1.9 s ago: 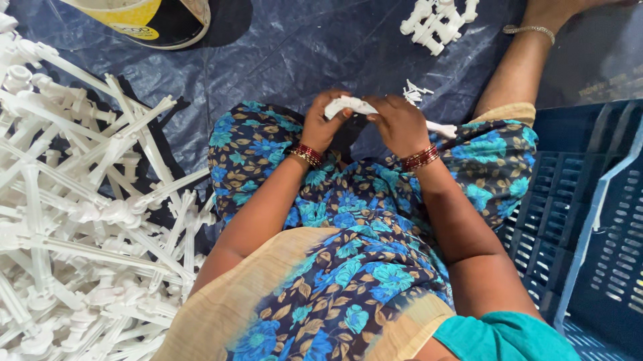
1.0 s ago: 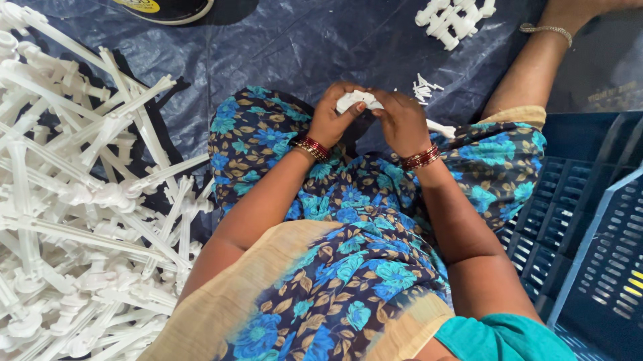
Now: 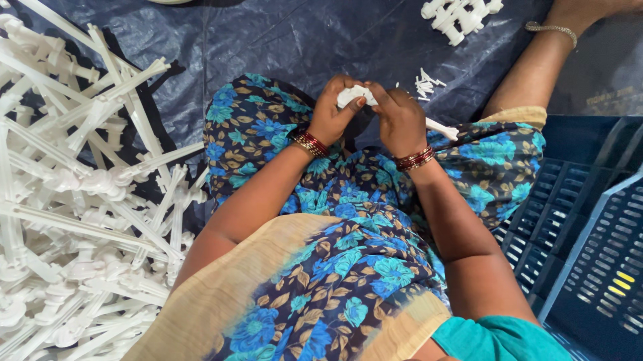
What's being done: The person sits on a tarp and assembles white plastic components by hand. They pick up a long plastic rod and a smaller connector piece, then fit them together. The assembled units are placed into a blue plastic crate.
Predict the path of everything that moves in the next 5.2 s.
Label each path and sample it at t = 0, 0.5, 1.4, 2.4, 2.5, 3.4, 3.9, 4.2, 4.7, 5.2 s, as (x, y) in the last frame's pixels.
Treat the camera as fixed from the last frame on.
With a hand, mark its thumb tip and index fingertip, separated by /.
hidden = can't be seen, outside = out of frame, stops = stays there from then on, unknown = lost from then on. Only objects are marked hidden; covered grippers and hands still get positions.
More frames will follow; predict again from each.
long white plastic rod: (412, 116) (429, 113) (419, 53) (429, 54) (430, 55) (422, 60) (416, 115) (414, 121) (390, 83) hidden
white plastic connector: (347, 97) (350, 99) (343, 83) (349, 88) (349, 88) (346, 91) (345, 94) (349, 97) (326, 78) hidden
left hand: (363, 99)/(359, 88) (365, 103)/(356, 91) (343, 73)/(344, 78) (342, 79)/(346, 83) (341, 82)/(346, 82) (350, 86)/(351, 83) (351, 91)/(351, 91) (358, 89)/(355, 90) (332, 67)/(328, 67) (317, 65)/(312, 62)
right hand: (378, 106)/(368, 81) (384, 107)/(367, 87) (420, 93)/(421, 94) (357, 98)/(361, 88) (351, 96)/(352, 91) (361, 93)/(358, 97) (350, 112)/(360, 90) (359, 109)/(365, 91) (386, 92)/(403, 74) outside

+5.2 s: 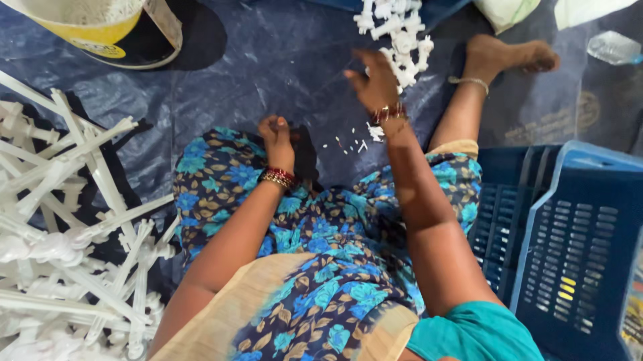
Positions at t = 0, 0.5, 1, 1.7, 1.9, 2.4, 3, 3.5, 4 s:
white plastic connector: hidden (301, 133) (283, 149) (259, 145) (256, 139) (262, 141) (276, 143) (294, 151) (302, 150)
bunch of white plastic rods: hidden hidden (553, 227) (517, 247) (498, 244) (467, 266) hidden hidden (628, 292)
left hand: (282, 121)/(276, 118) (286, 110)/(299, 115) (279, 126)/(285, 133) (256, 121)/(260, 133) (252, 116)/(259, 128) (260, 118)/(266, 130) (272, 121)/(278, 125) (293, 129)/(296, 130) (303, 128)/(305, 131)
right hand: (345, 70)/(354, 48) (330, 120)/(330, 97) (579, 207)/(594, 205) (503, 262)/(521, 250) (491, 267)/(504, 256) (456, 283)/(477, 267) (459, 276)/(457, 274) (458, 267)/(457, 262) (601, 291)/(625, 278)

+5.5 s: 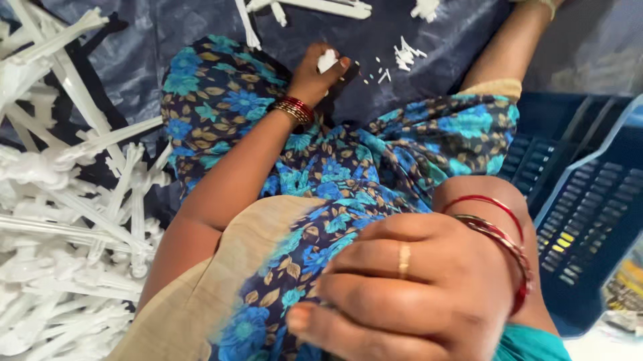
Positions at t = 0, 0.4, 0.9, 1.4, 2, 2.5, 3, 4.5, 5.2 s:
white plastic connector: (328, 61) (347, 73) (338, 58) (352, 69) (354, 67) (358, 75) (361, 77) (361, 77) (353, 66)
long white plastic rod: (321, 6) (321, 6) (321, 6) (501, 133) (451, 99) (444, 94) (438, 99) (427, 98) (421, 63)
left hand: (351, 66)/(340, 59) (367, 85)/(354, 70) (353, 63)/(340, 53) (371, 84)/(360, 59) (367, 78)/(358, 54) (375, 85)/(368, 67) (377, 82)/(374, 64) (374, 81)/(370, 67) (359, 63)/(357, 57)
right hand: (372, 329)/(335, 308) (459, 56)/(464, 38) (371, 28)/(373, 12) (522, 130)/(540, 100) (400, 83)/(397, 66) (389, 79)/(386, 69) (386, 79)/(385, 66) (385, 78)/(383, 66) (418, 64)/(432, 42)

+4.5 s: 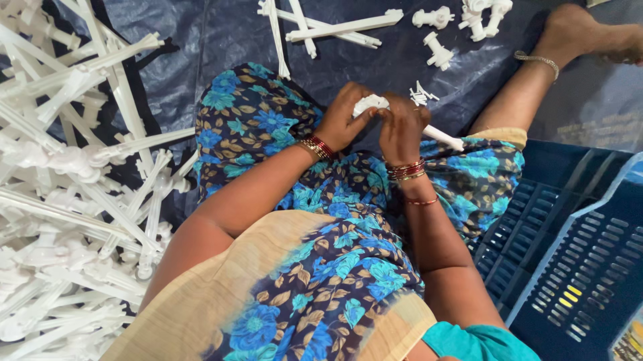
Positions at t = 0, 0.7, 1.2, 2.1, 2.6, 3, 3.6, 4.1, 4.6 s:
white plastic connector: (362, 106) (355, 96) (350, 89) (356, 93) (357, 93) (357, 98) (363, 108) (363, 107) (357, 108)
long white plastic rod: (422, 127) (414, 97) (421, 64) (431, 68) (430, 70) (421, 78) (419, 123) (414, 135) (414, 133)
left hand: (374, 110)/(370, 97) (361, 93)/(359, 88) (343, 79)/(346, 81) (348, 87)/(351, 88) (352, 85)/(352, 91) (358, 96)/(361, 90) (363, 97)/(359, 95) (363, 95)/(360, 94) (382, 122)/(361, 99)
right hand: (384, 108)/(383, 97) (414, 97)/(427, 79) (412, 97)/(415, 93) (362, 100)/(368, 97) (360, 99)/(364, 97) (369, 102)/(367, 105) (356, 120)/(368, 96) (360, 117)/(369, 99) (359, 108)/(370, 105)

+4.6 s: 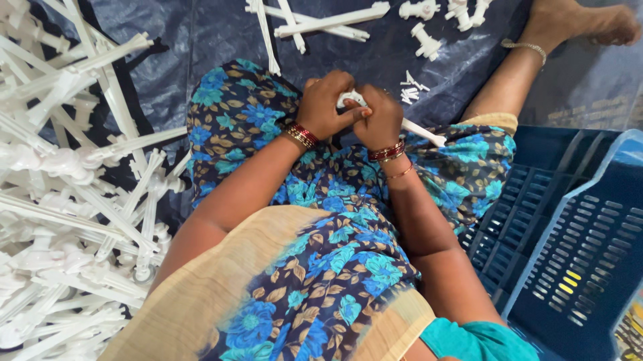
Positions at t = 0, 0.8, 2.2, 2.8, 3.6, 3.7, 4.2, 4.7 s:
long white plastic rod: (333, 21) (324, 24) (462, 56) (410, 124) (414, 126) (414, 125) (408, 120) (413, 114)
white plastic connector: (419, 10) (419, 10) (334, 89) (343, 98) (351, 105) stops
left hand: (371, 113)/(349, 90) (300, 60)/(301, 60) (346, 101)/(340, 75) (360, 109)/(355, 93) stops
right hand: (348, 100)/(359, 96) (345, 11)/outside (389, 164)/(431, 93) (372, 117)/(380, 103) (370, 110)/(365, 99) stops

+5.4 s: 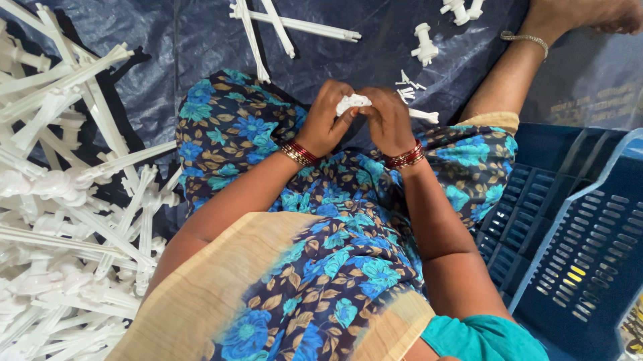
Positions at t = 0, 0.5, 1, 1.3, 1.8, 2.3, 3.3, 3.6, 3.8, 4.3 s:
long white plastic rod: (402, 110) (408, 109) (400, 89) (381, 74) (375, 46) (376, 61) (384, 67) (382, 67) (382, 65) (378, 58)
white plastic connector: (345, 104) (346, 106) (341, 91) (325, 76) (320, 76) (325, 81) (328, 89) (330, 89) (333, 89) (336, 88)
small white plastic pin: hidden hidden hidden hidden hidden (386, 80) (337, 90) (335, 90) (338, 91) (342, 91)
left hand: (356, 109)/(352, 93) (357, 109)/(351, 94) (348, 92)/(342, 81) (325, 75)/(323, 74) (318, 74)/(315, 77) (313, 69)/(320, 79) (329, 89)/(324, 89) (326, 87)/(324, 88) (328, 90)/(327, 88) (337, 95)/(338, 76)
right hand: (364, 105)/(358, 95) (364, 108)/(360, 95) (388, 90)/(401, 71) (421, 77)/(429, 69) (404, 78)/(408, 75) (393, 76)/(396, 72) (340, 97)/(341, 91) (339, 97)/(340, 93) (341, 96)/(342, 93) (346, 94)/(345, 94)

